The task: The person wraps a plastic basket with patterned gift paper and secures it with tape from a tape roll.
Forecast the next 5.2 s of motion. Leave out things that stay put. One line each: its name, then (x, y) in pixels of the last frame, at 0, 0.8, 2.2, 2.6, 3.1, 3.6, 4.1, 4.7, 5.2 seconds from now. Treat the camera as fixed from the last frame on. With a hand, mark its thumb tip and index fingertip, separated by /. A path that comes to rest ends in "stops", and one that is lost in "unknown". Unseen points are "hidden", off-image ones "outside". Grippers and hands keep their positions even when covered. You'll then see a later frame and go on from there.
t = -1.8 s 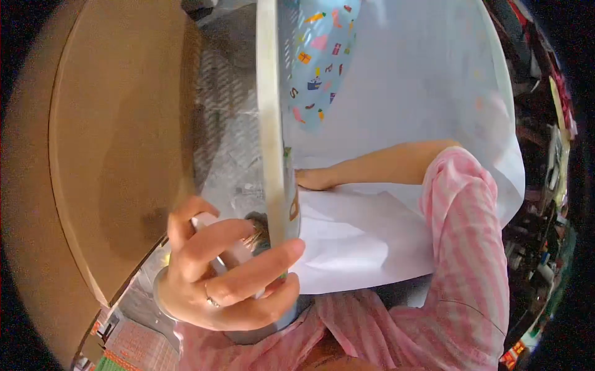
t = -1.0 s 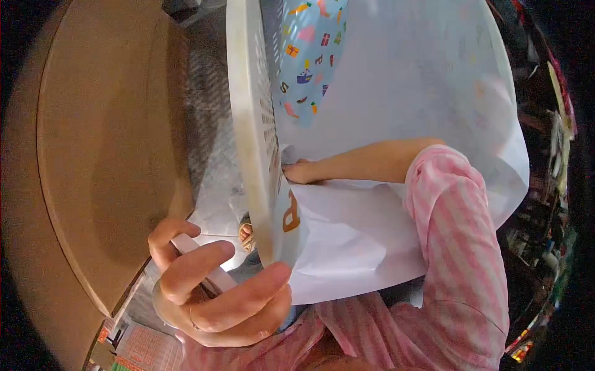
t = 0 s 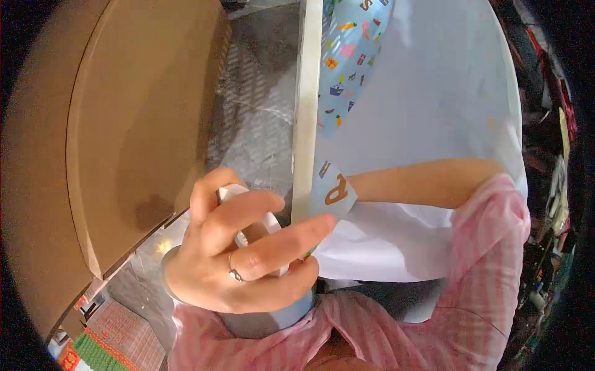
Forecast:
white plastic basket: (395, 134) (395, 134) (413, 104) (399, 115) (392, 143) (406, 147) (401, 136) stops
blue patterned gift paper with white back: (409, 139) (417, 142) (418, 149) (401, 157) (384, 174) (400, 184) (442, 212) (389, 157) (369, 138)
white tape roll: (255, 225) (252, 232) hidden hidden hidden hidden (377, 311) (362, 280) (358, 286)
left hand: (294, 270)/(308, 261) (280, 280)/(302, 270) (256, 229)/(255, 183) (192, 198)/(201, 169) (207, 177)/(209, 149) (228, 186)/(221, 165) (368, 297)/(393, 286) (387, 284)/(400, 282) (394, 284)/(402, 280)
right hand: (303, 199)/(299, 192) (320, 241)/(313, 228) (477, 198)/(469, 189) (442, 226)/(437, 213) (439, 239)/(433, 229) (462, 230)/(453, 223) (493, 187)/(481, 189) (313, 173)/(308, 173) (307, 169)/(302, 179)

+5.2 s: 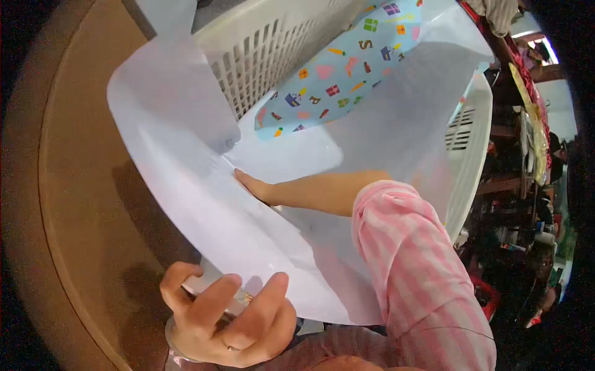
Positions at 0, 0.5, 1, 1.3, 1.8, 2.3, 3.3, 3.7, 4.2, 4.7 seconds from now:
blue patterned gift paper with white back: (311, 162) (307, 160) (316, 168) (334, 170) (364, 182) (340, 198) (330, 201) (331, 204) (359, 211) (450, 229)
white tape roll: (212, 293) (213, 296) (225, 289) (237, 273) (235, 271) (269, 310) (322, 326) (326, 329) (388, 265) (428, 204)
left hand: (274, 314)/(284, 310) (299, 326)/(289, 311) (279, 312)/(282, 309) (271, 315)/(279, 307) (272, 311)/(280, 305) (280, 316)/(301, 309) (338, 327)/(349, 311) (338, 326)/(351, 312) (421, 262)/(425, 237) (462, 138)/(442, 161)
right hand: (235, 173)/(228, 186) (229, 165)/(223, 161) (237, 180)/(224, 197) (234, 185)/(227, 202) (254, 186)/(251, 201) (278, 224)/(273, 238) (321, 246)/(317, 251) (321, 273)/(315, 261) (327, 276)/(325, 266) (455, 242)/(433, 208)

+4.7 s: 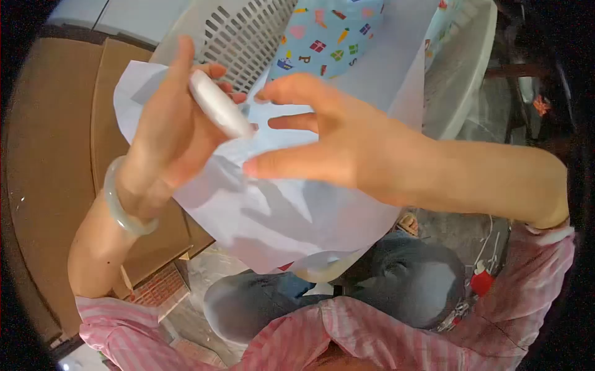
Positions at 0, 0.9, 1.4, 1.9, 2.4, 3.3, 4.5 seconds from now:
blue patterned gift paper with white back: (311, 139) (312, 123) (314, 127) (331, 134) (330, 133) (324, 124) (298, 129)
white tape roll: (221, 106) (506, 127) (439, 120) hidden hidden hidden hidden
left hand: (191, 39)/(240, 59) (274, 222)/(281, 206) (273, 233)/(283, 223) (301, 239)/(306, 225) (300, 246)/(309, 232) (309, 256)/(309, 243) (312, 215)/(317, 205)
right hand: (262, 145)/(269, 112) (529, 124)/(499, 81) (424, 123)/(386, 95) (463, 198)/(459, 179) (449, 214)/(435, 201) (439, 196)/(425, 178) (502, 142)/(498, 129)

